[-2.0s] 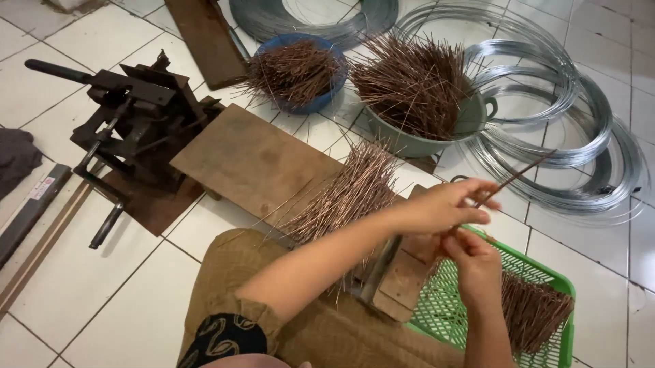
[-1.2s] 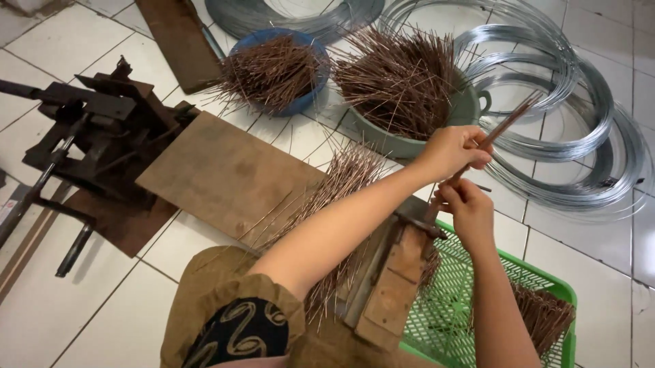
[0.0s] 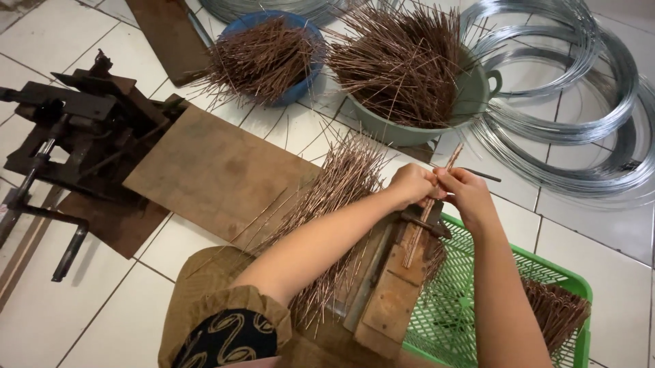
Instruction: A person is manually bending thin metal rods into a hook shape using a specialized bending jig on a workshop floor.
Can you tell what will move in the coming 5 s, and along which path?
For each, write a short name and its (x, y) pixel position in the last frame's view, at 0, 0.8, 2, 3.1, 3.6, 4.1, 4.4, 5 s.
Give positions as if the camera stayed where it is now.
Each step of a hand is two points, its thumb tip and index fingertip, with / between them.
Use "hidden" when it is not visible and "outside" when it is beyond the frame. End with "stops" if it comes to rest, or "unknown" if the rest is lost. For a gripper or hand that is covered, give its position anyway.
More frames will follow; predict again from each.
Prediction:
bundle of thin copper rods: (432, 202) (430, 207) (429, 206) (420, 256) (408, 261) stops
bent metal jig lever: (467, 171) (467, 171) (455, 169) (498, 315) (453, 328) (431, 321) (429, 321) (438, 317)
left hand: (442, 194)/(441, 187) (439, 205)/(435, 201) (421, 242)/(398, 212) (419, 231)/(402, 208) (421, 239)/(402, 211) (420, 241)/(400, 214) (421, 240)/(401, 214) (425, 243)/(400, 212)
right hand: (435, 170)/(435, 174) (437, 176)/(439, 179) (447, 175)/(468, 166) (459, 351)/outside outside outside outside outside

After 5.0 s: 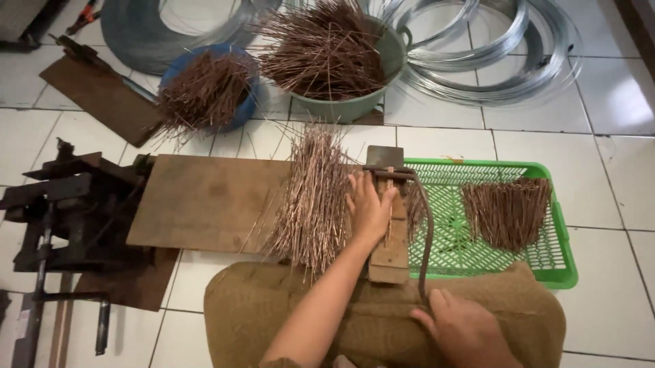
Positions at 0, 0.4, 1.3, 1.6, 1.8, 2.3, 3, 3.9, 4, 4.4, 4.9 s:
bundle of thin copper rods: (390, 206) (389, 205) (398, 205) (394, 214) (391, 220) (393, 211) (395, 199) (386, 173) (384, 166) (434, 187) hidden
bent metal jig lever: (428, 240) (429, 122) (407, 134) (401, 132) stops
left hand: (394, 187)/(366, 173) (395, 189)/(363, 173) (405, 191)/(382, 160) (402, 192)/(386, 162) (400, 193)/(385, 164) (398, 189)/(391, 168) (387, 188)/(380, 166) (383, 194)/(369, 169) stops
right hand: (413, 313)/(434, 308) (463, 145)/(467, 149) (420, 138)/(410, 118) (422, 151)/(419, 142) (409, 208)/(408, 205) (386, 240)/(397, 236) (402, 227)/(397, 222) (387, 188)/(385, 184) (382, 181)/(382, 177) (429, 205)/(425, 208) (392, 233)/(394, 239)

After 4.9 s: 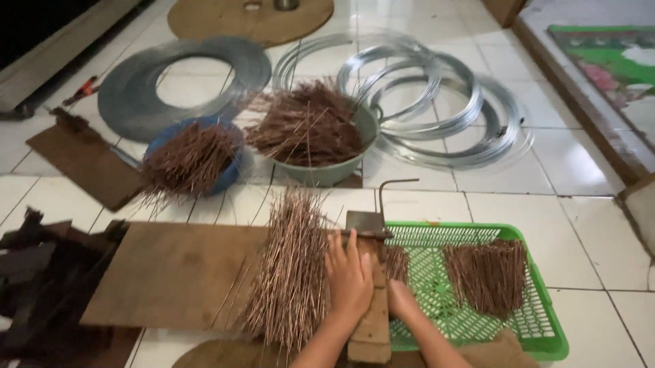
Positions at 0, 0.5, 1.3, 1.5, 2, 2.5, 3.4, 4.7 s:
bundle of thin copper rods: hidden hidden hidden hidden hidden hidden (278, 234) (218, 177)
left hand: (364, 253)/(351, 229) (362, 258)/(351, 231) (364, 259)/(354, 230) (362, 259)/(351, 235) (289, 260)/(284, 253) (290, 261)/(289, 265) (288, 242)/(282, 248) (230, 185)/(246, 185)
right hand: (377, 294)/(379, 301) (389, 277)/(393, 280) (377, 257)/(385, 240) stops

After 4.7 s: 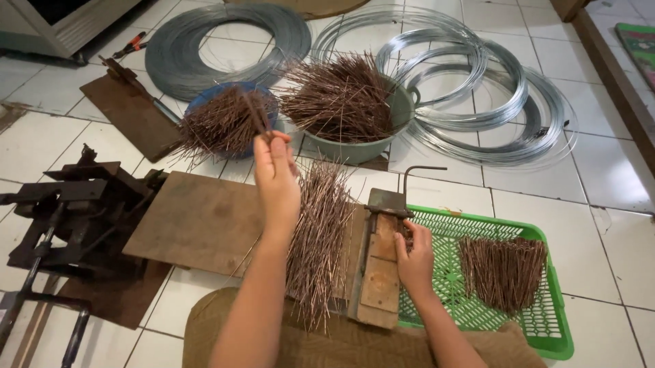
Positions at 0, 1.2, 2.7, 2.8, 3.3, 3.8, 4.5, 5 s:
bundle of thin copper rods: (266, 131) (373, 200) (343, 216) (340, 214) (335, 217) (335, 218) (289, 232) (374, 210)
left hand: (276, 140)/(290, 142) (375, 183)/(384, 182) (341, 203)/(343, 199) (340, 206)/(344, 201) (343, 215)/(346, 208) (345, 220)/(349, 213) (269, 213)/(270, 208) (386, 212)/(392, 205)
right hand: (398, 233)/(406, 222) (386, 254)/(383, 236) (392, 252)/(386, 241) (381, 252)/(375, 248) (364, 243)/(370, 239) (364, 245)/(369, 246) (340, 245)/(342, 236) (382, 257)/(372, 250)

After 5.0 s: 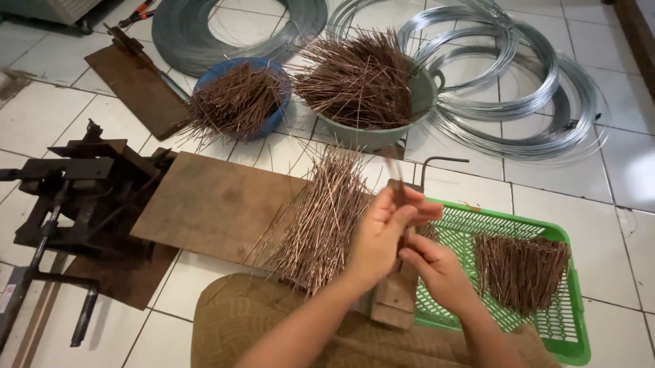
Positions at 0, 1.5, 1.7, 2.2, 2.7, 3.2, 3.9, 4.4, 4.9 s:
bundle of thin copper rods: (399, 204) (410, 215) (411, 210) (433, 190) (442, 207) (440, 196) (442, 132) (424, 155) (412, 176)
left hand: (415, 208)/(422, 202) (426, 230)/(438, 225) (425, 227)/(436, 227) (455, 207)/(462, 178) (450, 221)/(458, 223) (451, 210)/(460, 210) (453, 138)/(452, 128) (434, 147)/(432, 142) (419, 163)/(415, 161)
right hand: (403, 254)/(393, 245) (404, 260)/(393, 256) (409, 262)/(389, 254) (416, 221)/(413, 226) (414, 234)/(416, 232) (417, 226)/(413, 222) (419, 172)/(415, 172) (411, 178)/(406, 179) (403, 191)/(404, 191)

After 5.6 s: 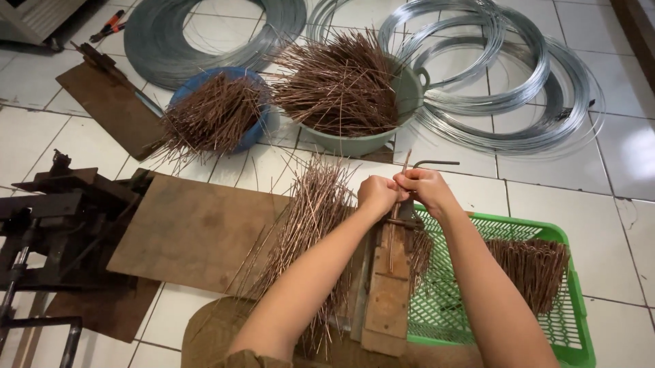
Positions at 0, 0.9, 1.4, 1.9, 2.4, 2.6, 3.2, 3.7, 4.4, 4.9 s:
bent metal jig lever: (419, 165) (419, 165) (419, 165) (419, 165) (416, 176) (422, 159) (450, 176) (431, 291) (441, 166) (410, 178)
bundle of thin copper rods: (396, 210) (396, 208) (397, 210) (395, 212) (398, 215) (397, 208) (389, 244) (391, 258) (393, 261) (391, 256)
left hand: (405, 199)/(401, 195) (404, 200)/(401, 201) (407, 202)/(401, 198) (400, 240)/(365, 215) (398, 240)/(365, 218) (399, 238)/(365, 218) (392, 229)/(366, 213) (395, 230)/(364, 212) (395, 232)/(367, 203) (387, 233)/(396, 213)
right hand: (394, 175)/(396, 179) (394, 177)/(397, 179) (396, 177)/(396, 178) (396, 179)/(396, 181) (406, 177)/(421, 164) (408, 155)/(434, 140) (473, 178)/(489, 197) (406, 367)/outside (485, 139)/(479, 145) (413, 165)/(414, 158)

